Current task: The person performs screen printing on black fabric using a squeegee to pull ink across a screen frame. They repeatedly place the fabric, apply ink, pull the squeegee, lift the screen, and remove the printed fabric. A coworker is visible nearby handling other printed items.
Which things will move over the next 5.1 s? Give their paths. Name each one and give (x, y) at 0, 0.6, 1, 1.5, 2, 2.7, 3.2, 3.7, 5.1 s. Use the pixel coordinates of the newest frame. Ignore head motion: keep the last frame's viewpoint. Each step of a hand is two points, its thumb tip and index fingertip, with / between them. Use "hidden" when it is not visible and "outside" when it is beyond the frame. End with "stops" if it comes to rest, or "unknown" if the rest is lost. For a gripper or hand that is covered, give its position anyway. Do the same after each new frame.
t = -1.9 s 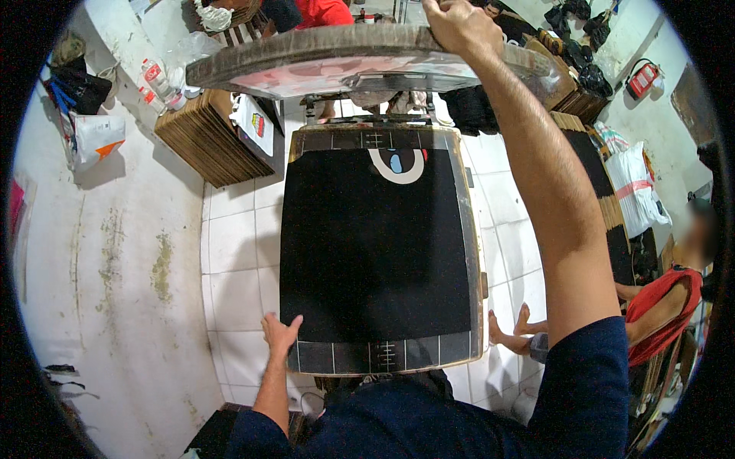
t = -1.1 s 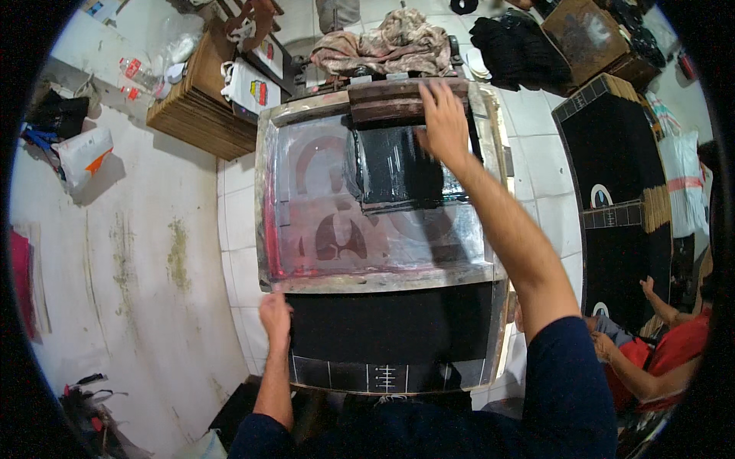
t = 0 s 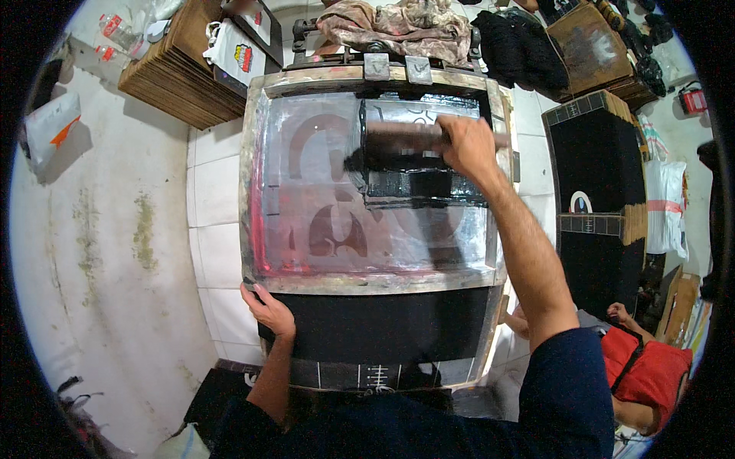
wooden screen printing frame: (370, 181) (368, 179) (370, 176) (375, 178) (376, 183) (348, 25) (461, 2) (430, 24) (382, 82)
wooden squeegee: (434, 138) (437, 189) (437, 185) (441, 166) (431, 78) hidden hidden hidden hidden
board with black printed fabric: hidden hidden hidden hidden hidden hidden hidden (200, 304) (384, 245)
left hand: (255, 286)/(241, 283) (259, 283)/(240, 281) (280, 283)/(235, 260) (277, 289)/(234, 261) (277, 290)/(230, 260) (274, 312)/(278, 314) (306, 345)/(308, 341) (157, 347)/(154, 344) (306, 310)/(289, 305)
right hand: (445, 143)/(441, 129) (450, 184)/(444, 170) (453, 185)/(448, 175) (452, 174)/(449, 148) (447, 98)/(462, 74) unknown

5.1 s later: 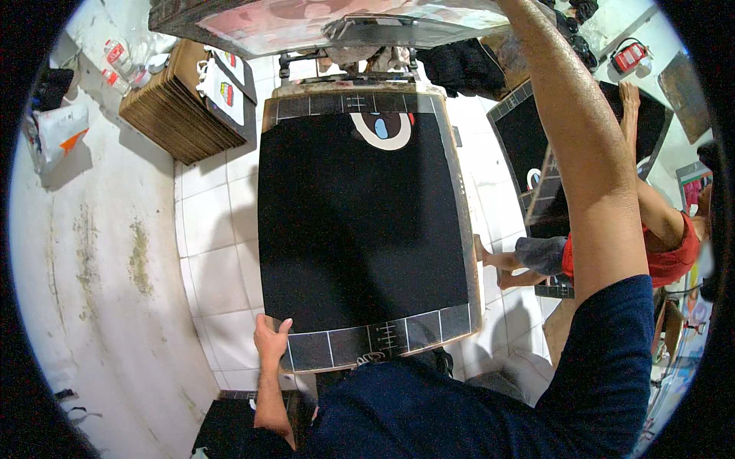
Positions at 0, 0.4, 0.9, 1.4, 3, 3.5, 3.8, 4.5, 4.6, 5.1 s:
wooden screen printing frame: (345, 25) (337, 26) (348, 16) (387, 111) (292, 215) (344, 173) (352, 165) (322, 191) (308, 198) (241, 208)
board with black printed fabric: (365, 227) (364, 225) (365, 217) (400, 274) stops
small bottle with purple top: hidden hidden hidden hidden (444, 210) (525, 176) (497, 175) (509, 200) (483, 212) (402, 223)
left hand: (290, 321)/(268, 318) (286, 318)/(264, 316) (290, 315)/(265, 308) (192, 180)/(208, 167) (202, 269)/(203, 270) (234, 256)/(225, 260) (246, 246)/(236, 255) (221, 258)/(213, 259) (208, 261)/(202, 267) (203, 258)/(186, 270)
right hand: outside outside outside (441, 111)/(444, 112) (438, 213)/(439, 207) (518, 171)/(512, 163) (485, 166)/(482, 170) (504, 197)/(506, 192) (479, 213)/(484, 208) (398, 234)/(396, 224)

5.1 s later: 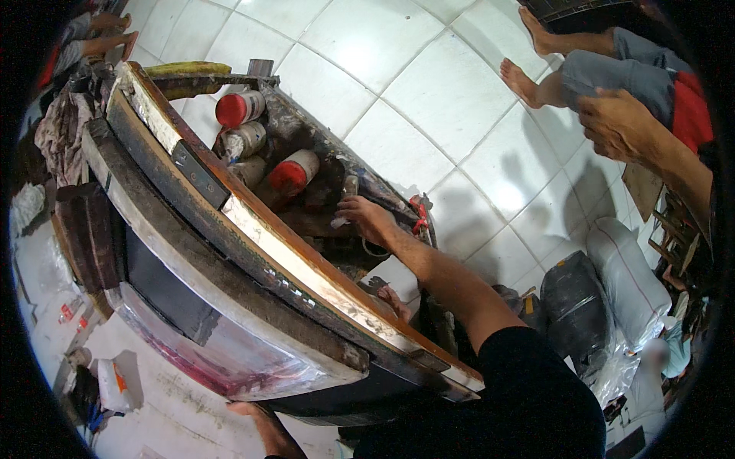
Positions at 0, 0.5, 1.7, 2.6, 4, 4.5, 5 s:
wooden screen printing frame: (212, 308) (249, 277) (198, 294) (205, 282) (210, 280) (192, 302) (195, 302)
wooden squeegee: (86, 239) (86, 239) (159, 290) (146, 272) (186, 329) (157, 316) (133, 268)
left hand: (227, 389)/(229, 394) (232, 399)/(237, 385) (237, 381)/(239, 378) (239, 382)/(242, 382) (237, 384)/(235, 380) (251, 387)/(220, 387) (251, 389)/(219, 388)
right hand: (352, 219)/(339, 210) (387, 138)/(394, 120) (175, 277)/(157, 269) (161, 253)/(138, 253) (198, 307)/(181, 311) (170, 297)/(147, 294) (146, 253)/(121, 244)

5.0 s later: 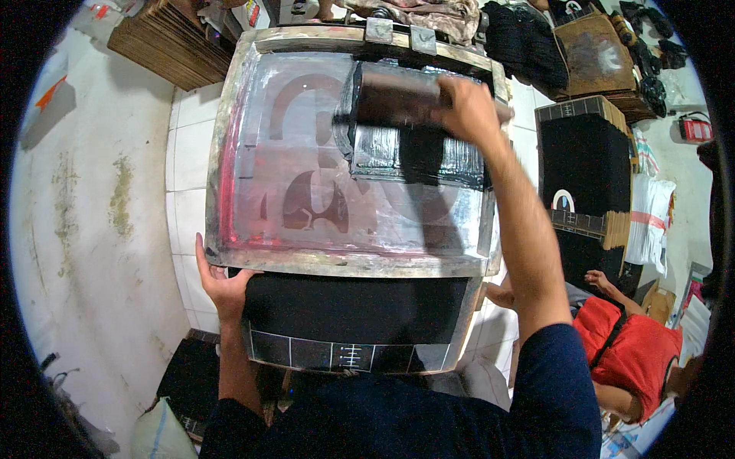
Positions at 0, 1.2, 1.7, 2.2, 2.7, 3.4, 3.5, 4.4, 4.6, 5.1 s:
wooden screen printing frame: (356, 151) (349, 21) outside outside outside outside outside outside outside outside
board with black printed fabric: hidden hidden hidden hidden hidden (270, 220) (267, 218) (140, 345) (181, 299) (335, 231)
right hand: (437, 111)/(438, 87) (606, 8)/(603, 6) outside unknown

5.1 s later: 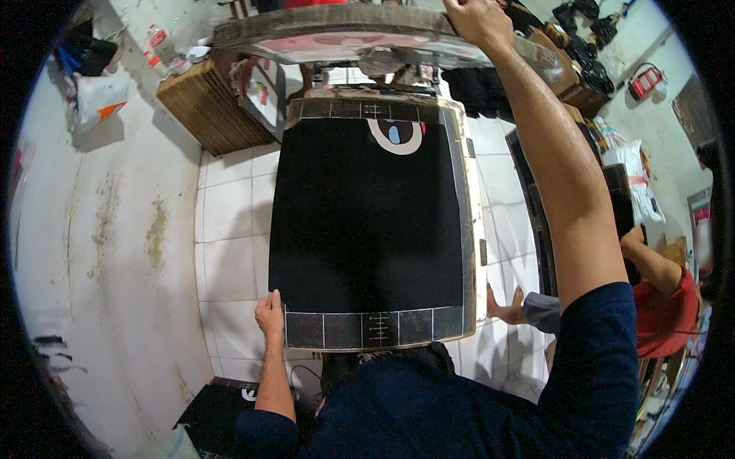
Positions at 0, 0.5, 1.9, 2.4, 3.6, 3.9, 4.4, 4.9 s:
wooden screen printing frame: (385, 44) (376, 23) (370, 171) (368, 171) (366, 171) stops
wooden squeegee: hidden hidden (406, 98) (408, 104) (405, 108) (415, 160) (417, 135) (407, 109)
board with black printed fabric: (370, 220) (378, 217) (385, 257) stops
left hand: (276, 293)/(274, 300) (293, 301)/(277, 298) (281, 236)/(285, 253) (318, 245)/(265, 234) (317, 248)/(264, 235) (315, 248)/(266, 233) (305, 241)/(264, 225) (307, 238)/(265, 222)
right hand: (451, 2)/(457, 8) outside (414, 145)/(422, 118) (409, 113)/(406, 97) (408, 116)/(407, 105) (421, 162)/(416, 154) (422, 142)/(418, 130) (410, 117)/(406, 99)

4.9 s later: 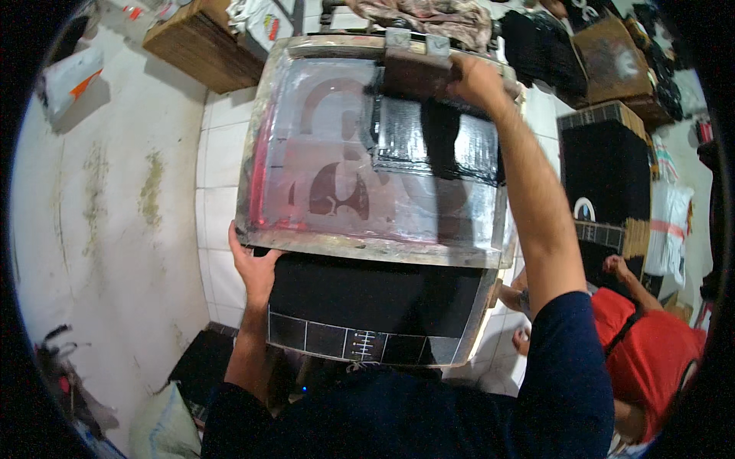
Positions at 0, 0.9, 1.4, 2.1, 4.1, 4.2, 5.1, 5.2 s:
wooden screen printing frame: (377, 149) (397, 25) outside outside outside outside (371, 156) (373, 156)
board with black printed fabric: hidden hidden (303, 199) (216, 251) (375, 224) (376, 224) (367, 288) (367, 288)
left hand: (284, 243)/(236, 218) (231, 221)/(238, 220) (304, 304)/(303, 298) (180, 284)/(182, 288) (271, 287)/(247, 280) (271, 285)/(249, 279) (253, 232)/(255, 242) (260, 239)/(233, 242)
right hand: (451, 89)/(450, 60) outside/(596, 15) unknown

